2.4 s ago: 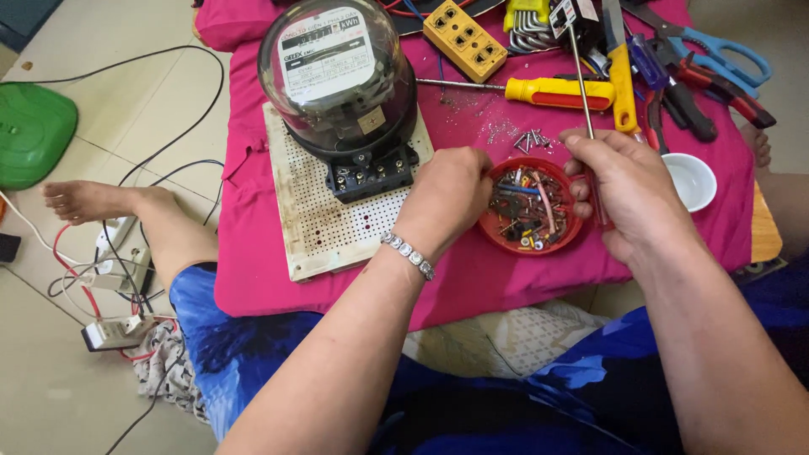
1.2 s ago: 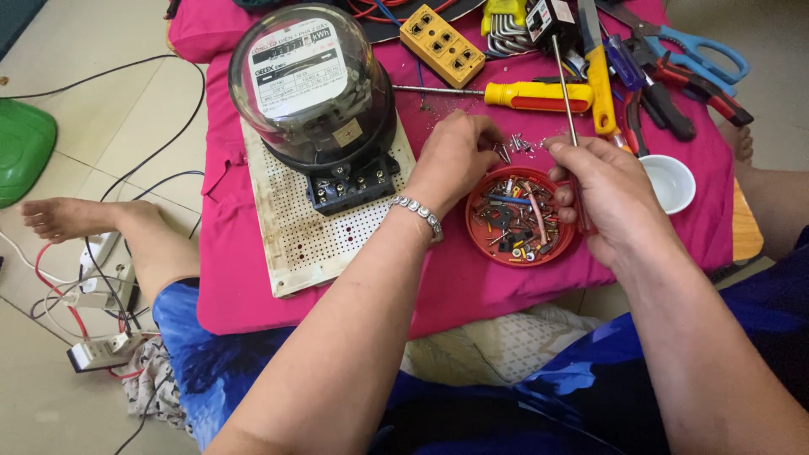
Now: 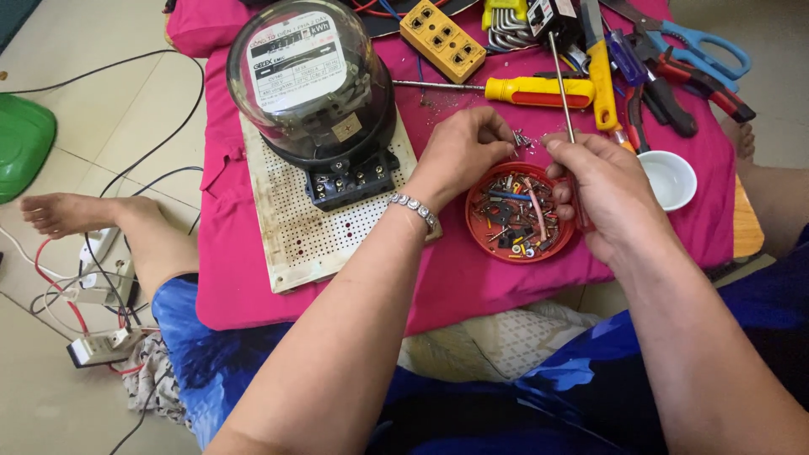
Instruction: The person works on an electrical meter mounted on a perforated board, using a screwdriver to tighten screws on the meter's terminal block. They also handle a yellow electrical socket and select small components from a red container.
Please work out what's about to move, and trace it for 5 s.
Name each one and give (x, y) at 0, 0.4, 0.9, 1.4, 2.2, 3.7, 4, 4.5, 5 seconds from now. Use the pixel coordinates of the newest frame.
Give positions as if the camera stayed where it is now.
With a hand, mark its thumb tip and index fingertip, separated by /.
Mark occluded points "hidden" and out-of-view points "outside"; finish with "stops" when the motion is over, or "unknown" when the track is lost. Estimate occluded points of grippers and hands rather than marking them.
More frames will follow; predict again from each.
left hand: (505, 151)/(505, 145) (495, 145)/(507, 132) (490, 143)/(502, 137) (489, 140)/(498, 133) (484, 171)/(489, 157) (511, 220)/(521, 210) (496, 226)/(496, 214) (496, 220)/(497, 212) (521, 237)/(526, 231)
right hand: (557, 146)/(547, 145) (561, 143)/(550, 143) (559, 146)/(548, 143) (559, 145)/(549, 143) (569, 134)/(565, 140) (555, 144)/(548, 146) stops

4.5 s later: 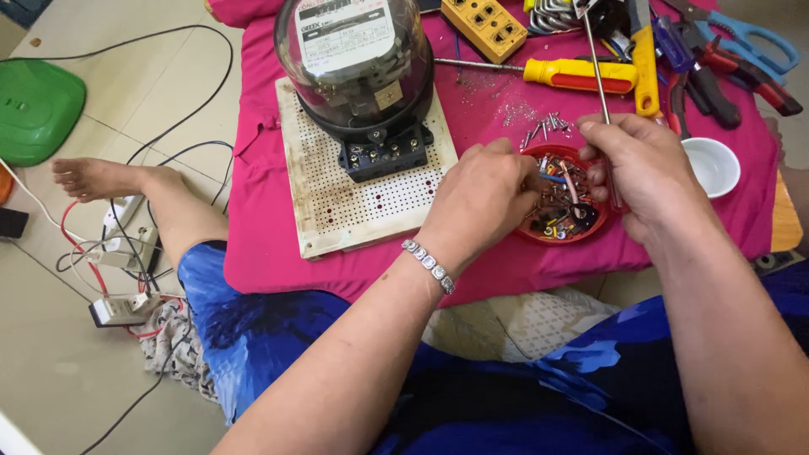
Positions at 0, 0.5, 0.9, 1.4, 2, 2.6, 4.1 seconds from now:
small metal screw: hidden hidden hidden hidden (569, 191) (543, 164) hidden
left hand: (526, 197)/(528, 189) (551, 214)/(556, 209) (561, 210)/(549, 197) (567, 202)/(553, 195) (556, 195)/(566, 172) (534, 167)/(537, 158) (524, 206)/(519, 202)

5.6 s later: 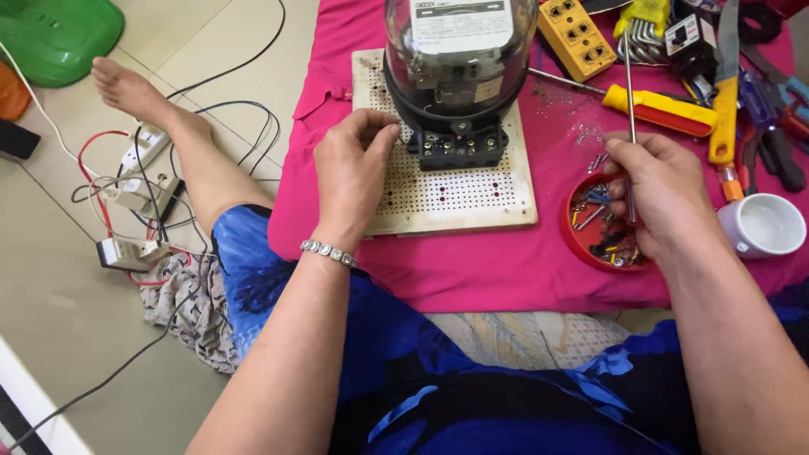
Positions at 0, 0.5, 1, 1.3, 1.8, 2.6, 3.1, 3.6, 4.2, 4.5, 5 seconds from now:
red-handled long screwdriver: (632, 129) (621, 132) (616, 137) (614, 136) (616, 134) (613, 133) (612, 133) (591, 137) (558, 140) (545, 144) (539, 153)
left hand: (391, 132)/(392, 123) (410, 140)/(414, 128) (400, 142)/(405, 126) (407, 145)/(413, 132) (407, 145)/(412, 129) (405, 146)/(404, 125) (394, 137)/(394, 120) (397, 138)/(396, 122) (393, 138)/(382, 123) stops
right hand: (620, 145)/(609, 140) (607, 147)/(598, 145) (602, 151)/(593, 147) (600, 151)/(592, 148) (601, 150)/(592, 144) (599, 147)/(589, 145) (599, 151)/(588, 145) (574, 156)/(568, 156) (536, 152)/(533, 150) (517, 166)/(526, 154) (512, 171)/(519, 161)

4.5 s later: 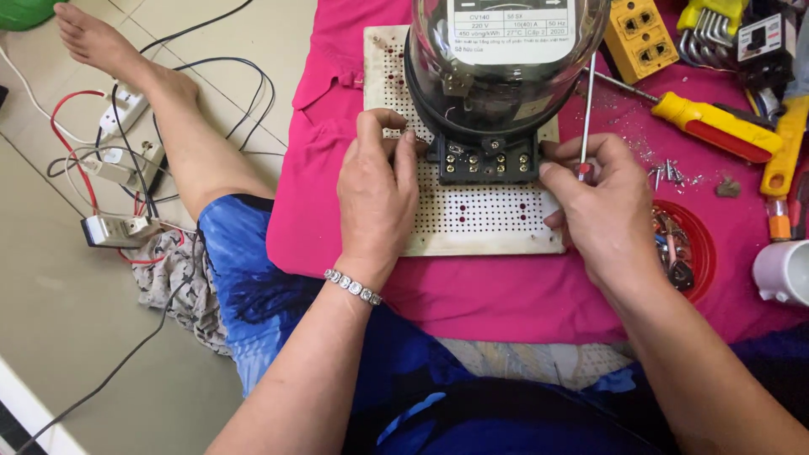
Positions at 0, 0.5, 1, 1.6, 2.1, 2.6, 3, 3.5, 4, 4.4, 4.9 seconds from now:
red-handled long screwdriver: (584, 149) (576, 159) (570, 164) (596, 149) (600, 139) stops
right hand: (548, 173)/(559, 158) (541, 179)/(550, 166) (526, 198)/(544, 158) (527, 190)/(565, 167) (529, 189)/(569, 171) (530, 187)/(571, 166) (528, 190)/(566, 168) (526, 191)/(564, 170) (526, 192)/(566, 170) (529, 189)/(569, 166) (531, 182)/(568, 159)

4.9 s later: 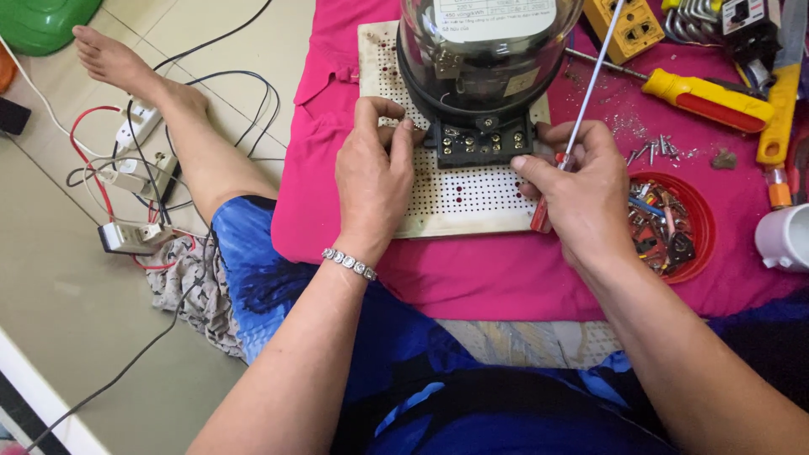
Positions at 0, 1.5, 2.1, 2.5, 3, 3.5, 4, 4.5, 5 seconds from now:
red-handled long screwdriver: (579, 119) (576, 111) (574, 100) (563, 104) (598, 106) (586, 96) (562, 88) (572, 92) (584, 89)
right hand: (519, 163)/(554, 139) (515, 160)/(548, 133) (523, 140)/(549, 114) (513, 149)/(537, 124) (556, 124)/(569, 109) (543, 124)/(561, 105) (528, 135)/(547, 103) (536, 130)/(551, 99) (537, 124)/(553, 103)

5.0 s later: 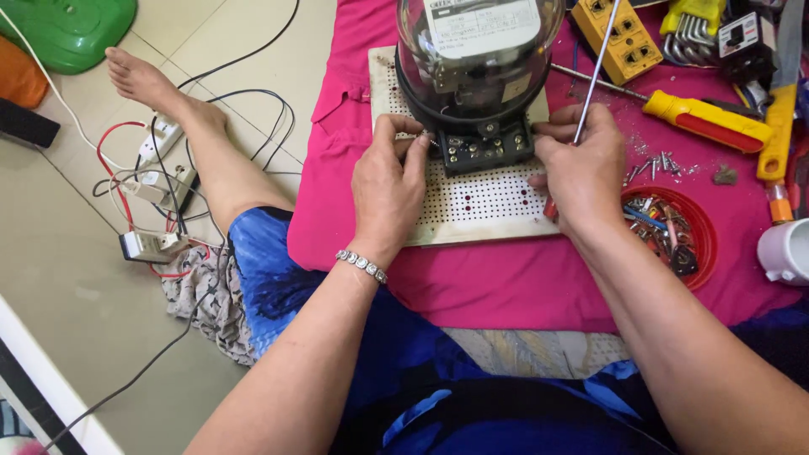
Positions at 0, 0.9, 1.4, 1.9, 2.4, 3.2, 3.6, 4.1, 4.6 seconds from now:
red-handled long screwdriver: (587, 109) (578, 118) (579, 113) (575, 142) (577, 133) (579, 159) stops
small metal screw: (430, 140) (427, 138) (401, 121) (421, 135) (421, 138) (420, 136) (410, 131) (417, 134) (421, 138)
left hand: (424, 142)/(418, 131) (420, 141)/(414, 128) (397, 125)/(391, 120) (416, 141)/(409, 133) (417, 143)/(408, 135) (419, 144)/(412, 134) (410, 138)/(403, 130) (416, 142)/(407, 134) (416, 143)/(409, 134)
right hand: (542, 141)/(557, 121) (545, 148)/(550, 126) (536, 132)/(544, 130) (533, 147)/(548, 143) (545, 143)/(550, 139) (546, 173)/(550, 150) (535, 167)/(546, 152) stops

